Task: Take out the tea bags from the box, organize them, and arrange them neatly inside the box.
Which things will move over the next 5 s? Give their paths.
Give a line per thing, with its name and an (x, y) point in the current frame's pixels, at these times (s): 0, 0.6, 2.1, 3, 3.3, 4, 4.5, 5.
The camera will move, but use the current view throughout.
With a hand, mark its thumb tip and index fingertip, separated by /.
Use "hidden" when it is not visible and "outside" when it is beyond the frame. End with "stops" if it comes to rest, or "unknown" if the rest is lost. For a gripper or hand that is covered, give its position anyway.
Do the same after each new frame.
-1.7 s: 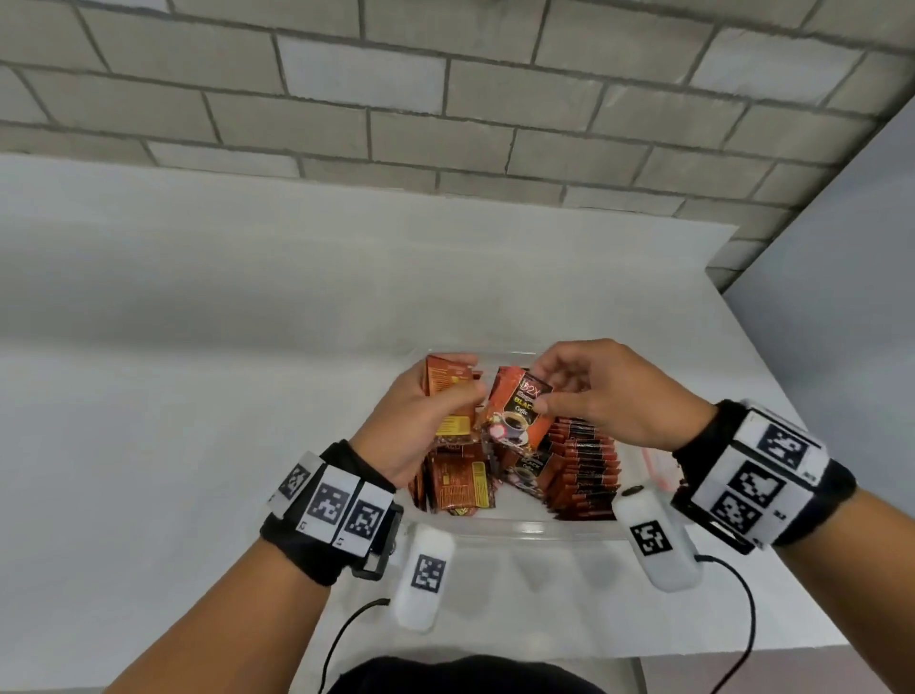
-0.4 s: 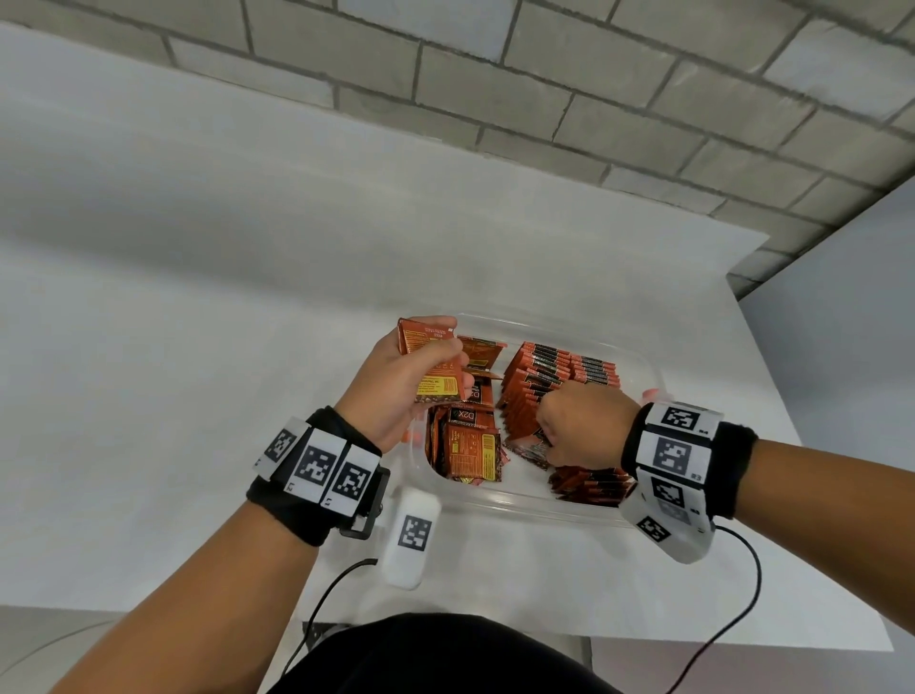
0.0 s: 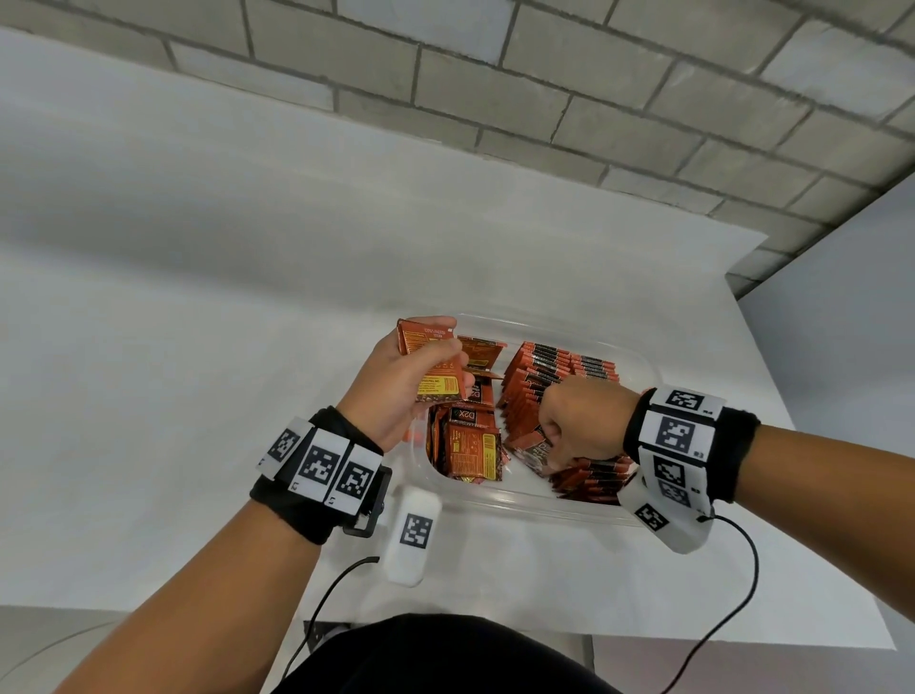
orange and black sachet: (433, 362) (431, 363) (432, 361) (537, 374) (567, 379) (541, 441) (532, 452) (532, 453)
orange and black sachet: hidden hidden hidden hidden (499, 372) (434, 365) stops
left hand: (459, 340)/(461, 319) (456, 340)/(458, 319) (439, 340)/(459, 320) (528, 359)/(533, 333) (546, 369)/(546, 346) (457, 338)/(461, 325) (451, 341)/(457, 324) (450, 342)/(455, 326)
right hand: (545, 465)/(563, 449) (552, 432)/(566, 433) (554, 360)/(550, 343) (560, 396)/(575, 374) (573, 375)/(566, 345) (549, 435)/(553, 432) (556, 434)/(563, 439) (563, 437)/(569, 441)

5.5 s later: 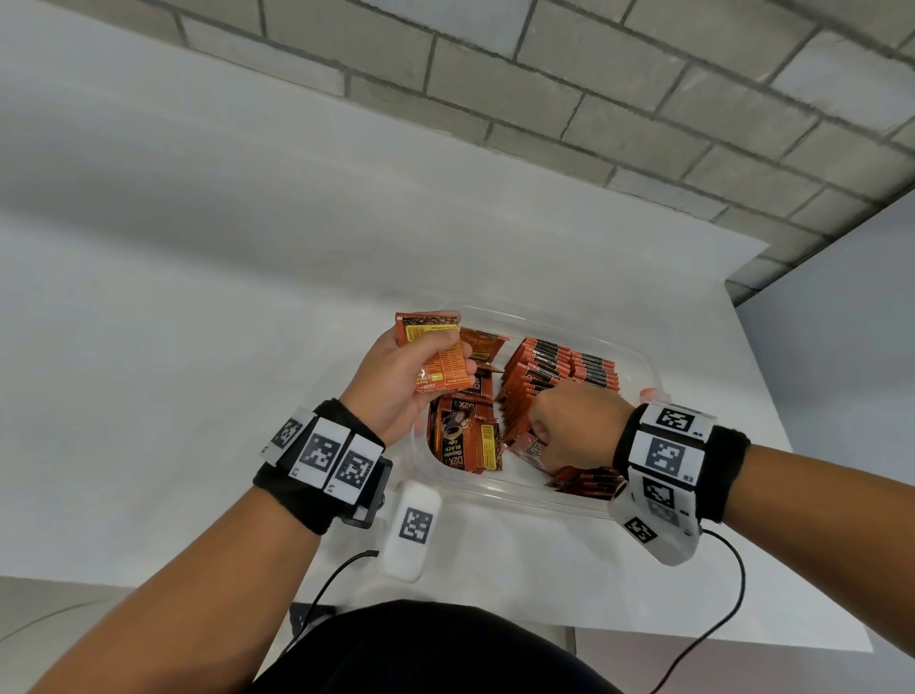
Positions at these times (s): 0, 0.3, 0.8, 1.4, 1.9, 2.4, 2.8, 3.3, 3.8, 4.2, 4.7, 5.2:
orange and black sachet: (525, 441) (525, 437) (530, 440) (546, 443) (546, 443) (546, 443) hidden hidden hidden hidden hidden hidden
orange and black sachet: (436, 353) (435, 353) (435, 353) (509, 382) (558, 372) (566, 384) (545, 436) (532, 444) (536, 435) (536, 428) (537, 435) (550, 437)
orange and black sachet: hidden hidden hidden (466, 350) (510, 369) (514, 363) (434, 338) (426, 345) (430, 341) (432, 341) (440, 340) (584, 358)
left hand: (454, 331)/(459, 316) (453, 330)/(458, 315) (451, 329)/(456, 314) (505, 355)/(516, 339) (548, 343)/(564, 349) (549, 385)/(574, 345) (464, 320)/(473, 307) (449, 312)/(460, 309) (448, 306)/(462, 305) (451, 308)/(461, 306) (449, 320)/(465, 317) (584, 337)/(578, 334)
right hand: (552, 443)/(558, 446) (545, 425)/(549, 432) (551, 424)/(552, 422) (561, 355)/(554, 329) (558, 405)/(565, 394) (579, 371)/(591, 308) (556, 443)/(558, 426) (546, 457)/(557, 451) (550, 442)/(570, 443) (545, 427)/(560, 425) (544, 429)/(570, 410) (593, 357)/(602, 339)

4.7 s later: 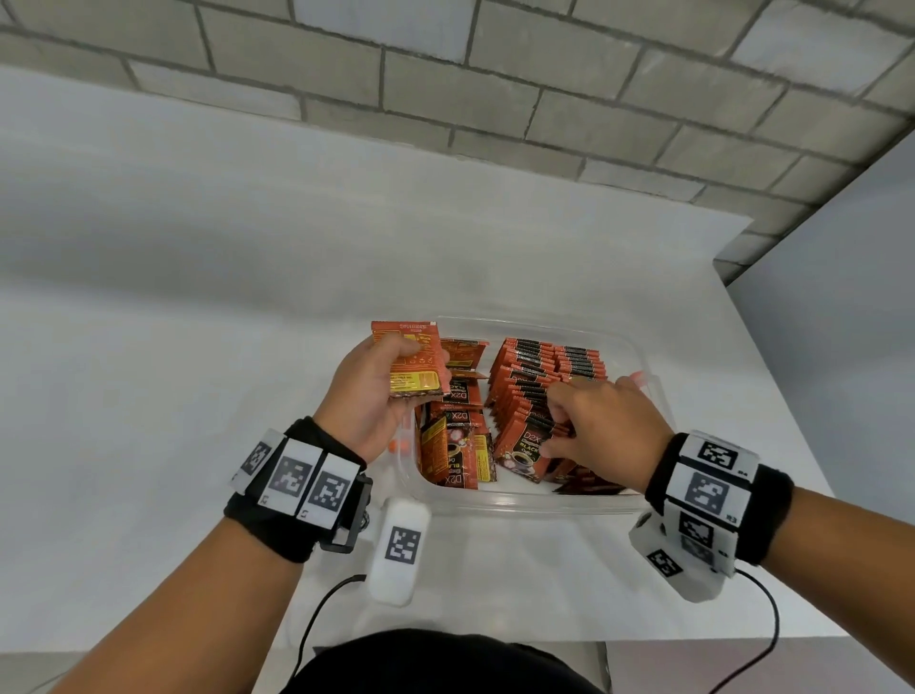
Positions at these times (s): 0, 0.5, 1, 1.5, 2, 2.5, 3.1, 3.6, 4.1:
orange and black sachet: (410, 361) (557, 365) (568, 381) (578, 399) (518, 445) (527, 448) (524, 452) (525, 442) (523, 445)
left hand: (418, 339)/(433, 334) (552, 344)/(550, 340) (561, 368)/(565, 345) (532, 340)/(532, 360) (518, 358)/(503, 387) (525, 365)/(507, 389) (525, 366)/(507, 394) (527, 371)/(518, 395) (527, 360)/(531, 391)
right hand: (532, 439)/(556, 417) (567, 363)/(574, 344) (581, 360)/(582, 306) (586, 385)/(571, 350) (532, 446)/(535, 443) (531, 444)/(542, 425) (535, 469)/(569, 490) (529, 470)/(564, 481) (531, 468)/(560, 488)

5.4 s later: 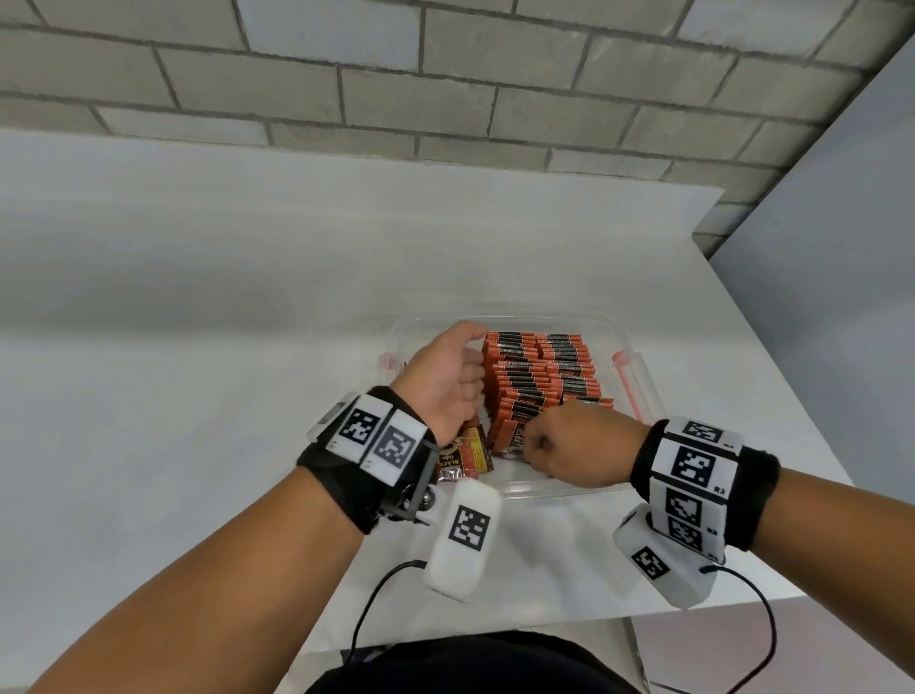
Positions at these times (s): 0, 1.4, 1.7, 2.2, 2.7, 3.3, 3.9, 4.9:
bunch of orange sachets: hidden (434, 396) (437, 391) (439, 393) (448, 411) (472, 360) (485, 356) (520, 362)
left hand: (491, 334)/(494, 361) (396, 394)/(396, 387) (396, 393)/(396, 386) (396, 391)/(398, 389) (395, 392)/(395, 390) (375, 363)/(368, 354) (496, 314)/(513, 310) (526, 350)/(535, 338)
right hand: (524, 452)/(526, 463) (436, 382)/(443, 382) (432, 391)/(446, 388) (418, 387)/(430, 385) (428, 412)/(429, 401) (475, 349)/(458, 321) (486, 331)/(495, 274) (555, 357)/(546, 334)

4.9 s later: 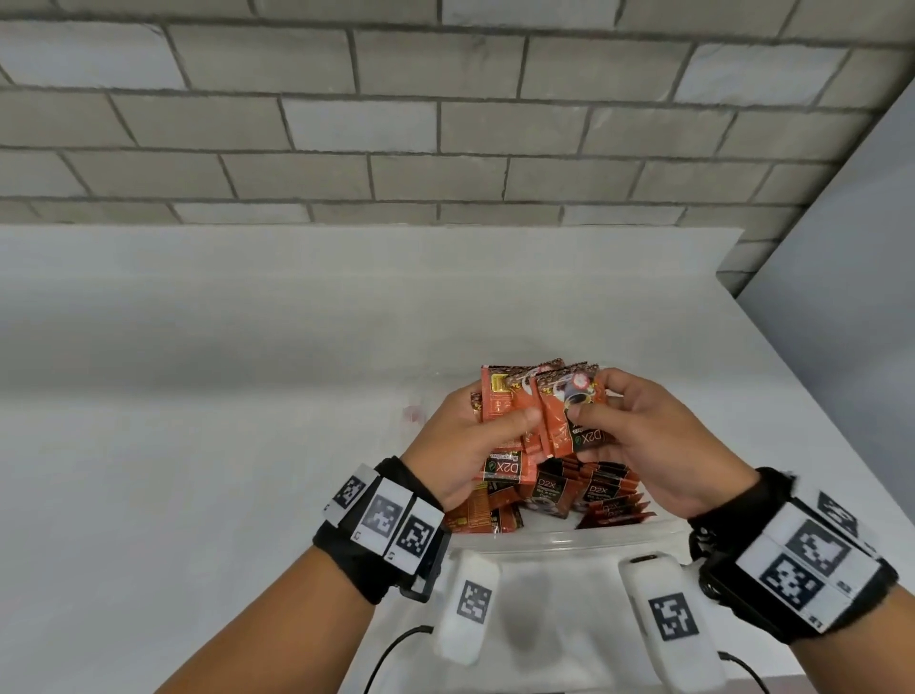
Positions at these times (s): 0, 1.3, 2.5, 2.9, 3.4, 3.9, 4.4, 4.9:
bunch of orange sachets: (532, 415) (512, 415) (489, 403) (475, 394) (413, 404) stops
orange and black sachet: (572, 408) hidden (550, 393) (534, 394) (537, 488) (527, 487) (526, 485) (538, 495)
left hand: (536, 404)/(545, 391) (530, 392)/(535, 345) (509, 379)/(523, 368) (511, 398)/(508, 354) (419, 381)/(430, 366) (418, 381)/(426, 379) stops
right hand: (566, 409)/(557, 386) (492, 460)/(480, 331) (557, 362)/(546, 344) (550, 397)/(539, 381) (548, 489)/(554, 479) (545, 476)/(548, 485) (553, 470)/(546, 478) (546, 481)/(552, 466)

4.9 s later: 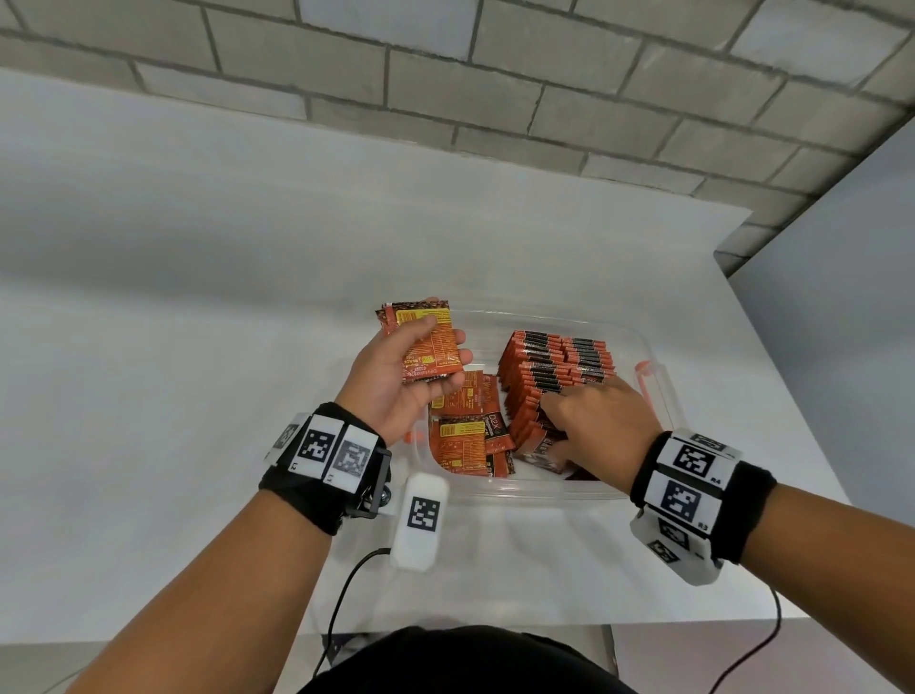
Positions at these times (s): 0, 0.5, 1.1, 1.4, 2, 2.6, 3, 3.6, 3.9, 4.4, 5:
bunch of orange sachets: (423, 339) (459, 350) (480, 342) (495, 350) (439, 354) (440, 352) (438, 352) (461, 367) (499, 360) (485, 338) (478, 339)
orange and black sachet: hidden (501, 371) (545, 348) (552, 348) (558, 441) (544, 448) (540, 447) (558, 451) stops
orange and black sachet: hidden hidden hidden hidden hidden hidden hidden hidden (532, 392) (517, 371) (536, 356)
left hand: (435, 317)/(443, 315) (503, 362)/(507, 324) (515, 343)/(519, 322) (539, 386)/(546, 348) (465, 336)/(470, 328) (466, 337)/(472, 333) (464, 337)/(470, 335) (474, 338)/(491, 345) (547, 363)/(546, 349) (529, 353)/(533, 327) (524, 326)/(529, 326)
right hand: (548, 432)/(557, 419) (539, 359)/(548, 330) (529, 400)/(535, 381) (543, 385)/(530, 363) (573, 438)/(588, 435) (571, 428)/(578, 441) (564, 429)/(563, 436) (551, 404)/(565, 387) (550, 365)/(545, 337) (544, 414)/(546, 399) (553, 368)/(553, 364)

